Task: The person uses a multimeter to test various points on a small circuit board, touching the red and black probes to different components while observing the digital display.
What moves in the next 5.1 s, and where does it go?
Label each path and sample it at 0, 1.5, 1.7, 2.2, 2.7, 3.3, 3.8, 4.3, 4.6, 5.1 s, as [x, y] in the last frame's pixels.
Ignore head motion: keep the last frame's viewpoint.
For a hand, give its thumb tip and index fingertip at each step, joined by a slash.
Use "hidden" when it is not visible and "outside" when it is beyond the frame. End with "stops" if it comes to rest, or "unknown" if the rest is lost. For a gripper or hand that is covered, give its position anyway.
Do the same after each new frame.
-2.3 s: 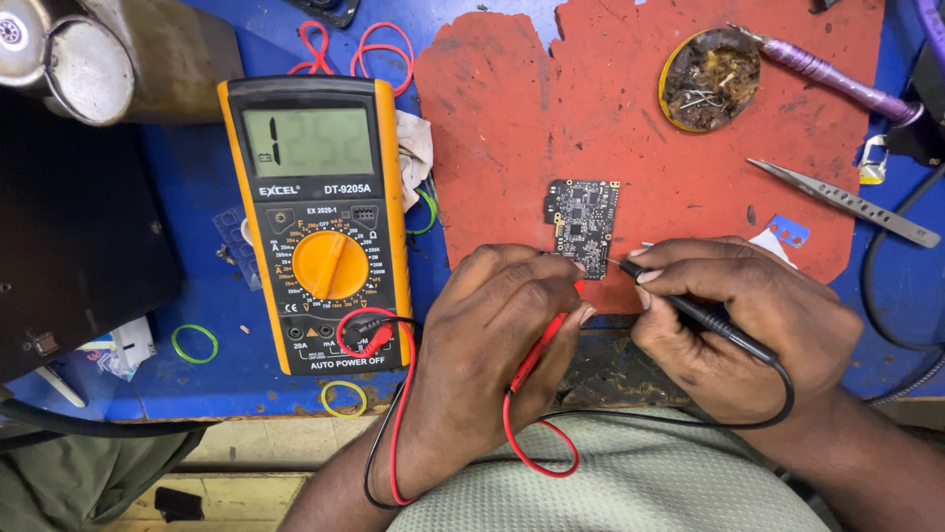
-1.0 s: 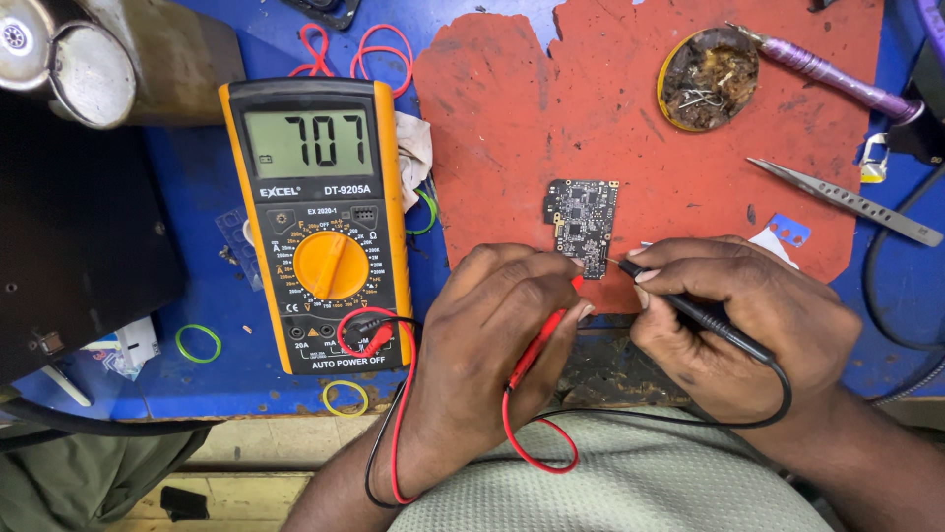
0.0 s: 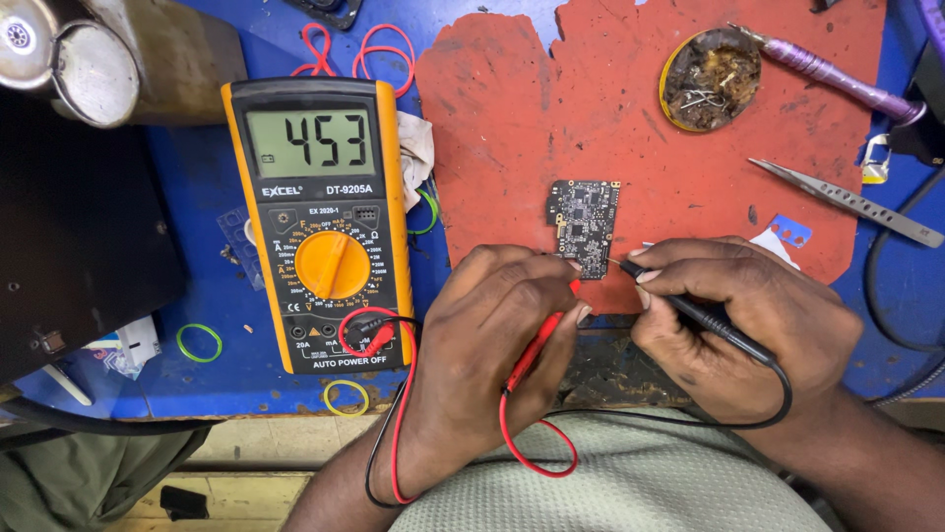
black multimeter probe: [694, 312] [682, 308] stops
right hand: [641, 291]/[666, 277] [627, 292]/[658, 274] [625, 291]/[652, 272] [623, 294]/[648, 275] [625, 295]/[647, 276] [626, 294]/[652, 276] stops

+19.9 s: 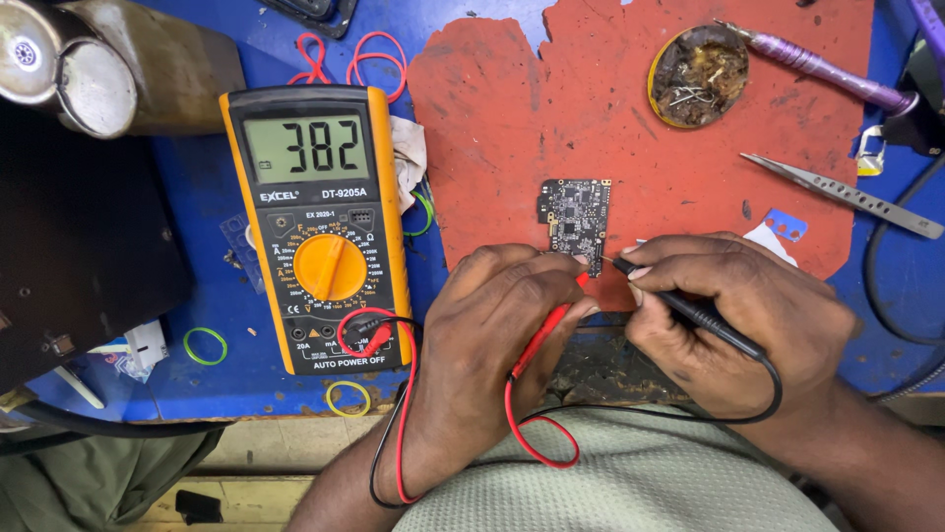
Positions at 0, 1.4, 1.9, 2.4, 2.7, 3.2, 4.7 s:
red multimeter probe: hidden [550, 324] [556, 322] [556, 323] [533, 304] [563, 324] [573, 309]
black multimeter probe: [687, 307] [689, 306] [692, 305] [714, 311] [730, 295] [776, 301] [720, 330]
small black circuit board: [577, 226] [577, 226] [577, 226] [577, 226] [600, 220] [591, 250] [575, 243]
right hand: [633, 292]/[660, 274] [635, 290]/[662, 272] [637, 288]/[665, 271] [651, 296]/[682, 277] [676, 272]/[705, 254] [719, 273]/[763, 248] [668, 304]/[698, 281]

